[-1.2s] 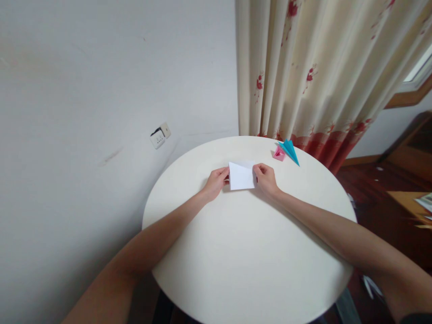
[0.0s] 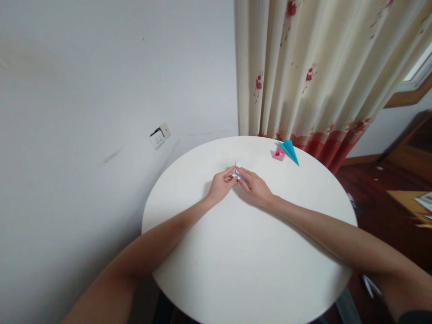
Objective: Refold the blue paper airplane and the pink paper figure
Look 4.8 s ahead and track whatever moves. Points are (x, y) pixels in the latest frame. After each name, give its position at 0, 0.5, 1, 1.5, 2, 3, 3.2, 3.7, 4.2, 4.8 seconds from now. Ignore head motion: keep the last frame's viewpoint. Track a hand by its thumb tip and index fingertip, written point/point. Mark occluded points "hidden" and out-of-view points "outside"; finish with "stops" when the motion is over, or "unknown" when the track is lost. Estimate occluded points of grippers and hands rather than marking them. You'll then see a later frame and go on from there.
left hand: (240, 178)/(238, 166) (243, 180)/(241, 171) (240, 180)/(239, 170) (234, 178)/(233, 169) (238, 177)/(237, 170) (230, 174)/(231, 176) (231, 172)/(231, 175) (230, 175)/(229, 174) (231, 177)/(232, 173) (232, 174)/(228, 179)
right hand: (240, 181)/(234, 169) (241, 181)/(238, 185) (243, 180)/(242, 185) (253, 170)/(253, 174) (247, 176)/(250, 180) (252, 175)/(250, 180) (254, 174)/(251, 177) (251, 174)/(251, 175) (250, 183)/(250, 184) (252, 175)/(252, 180)

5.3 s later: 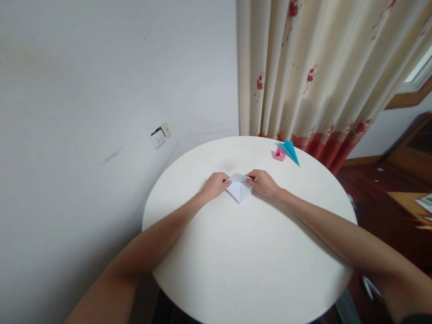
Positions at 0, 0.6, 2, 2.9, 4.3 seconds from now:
white folded paper: (239, 187) (239, 184) (239, 198) (240, 196) (245, 186)
left hand: (230, 182)/(231, 185) (230, 179)/(229, 185) (237, 186)/(240, 179) (243, 214)/(242, 182) (244, 202)/(248, 188)
right hand: (248, 180)/(245, 181) (248, 178)/(250, 184) (241, 187)/(239, 183) (238, 199)/(237, 179) (251, 179)/(247, 172)

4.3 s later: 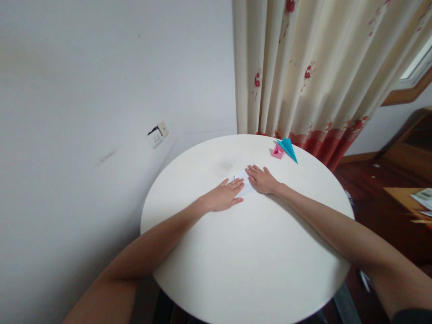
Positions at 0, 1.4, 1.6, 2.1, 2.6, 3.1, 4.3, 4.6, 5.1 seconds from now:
white folded paper: (244, 184) (237, 177) (237, 176) (235, 176) (237, 172) (239, 181) (239, 187) stops
left hand: (243, 200)/(247, 186) (222, 183)/(236, 179) (223, 182)/(235, 178) (230, 175)/(233, 177) (218, 156)/(228, 166) (233, 178)/(230, 177) (235, 189)/(242, 180) (239, 191)/(241, 178) (245, 200)/(241, 183)
right hand: (250, 177)/(246, 170) (245, 181)/(244, 174) (244, 182)/(243, 174) (242, 184)/(241, 170) (245, 170)/(248, 175) (248, 175)/(247, 170) (243, 188)/(237, 177) (249, 179)/(246, 169) (247, 184)/(238, 175)

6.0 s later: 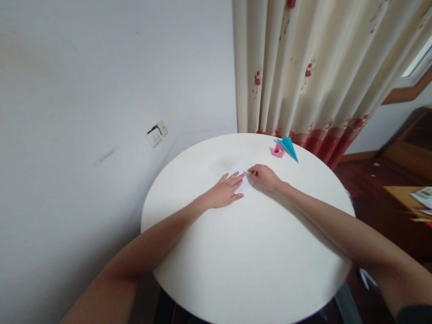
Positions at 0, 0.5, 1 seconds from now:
left hand: (242, 196)/(245, 182) (242, 193)/(249, 186) (239, 192)/(243, 193)
right hand: (251, 175)/(248, 173) (250, 181)/(246, 179) (246, 178)/(243, 181)

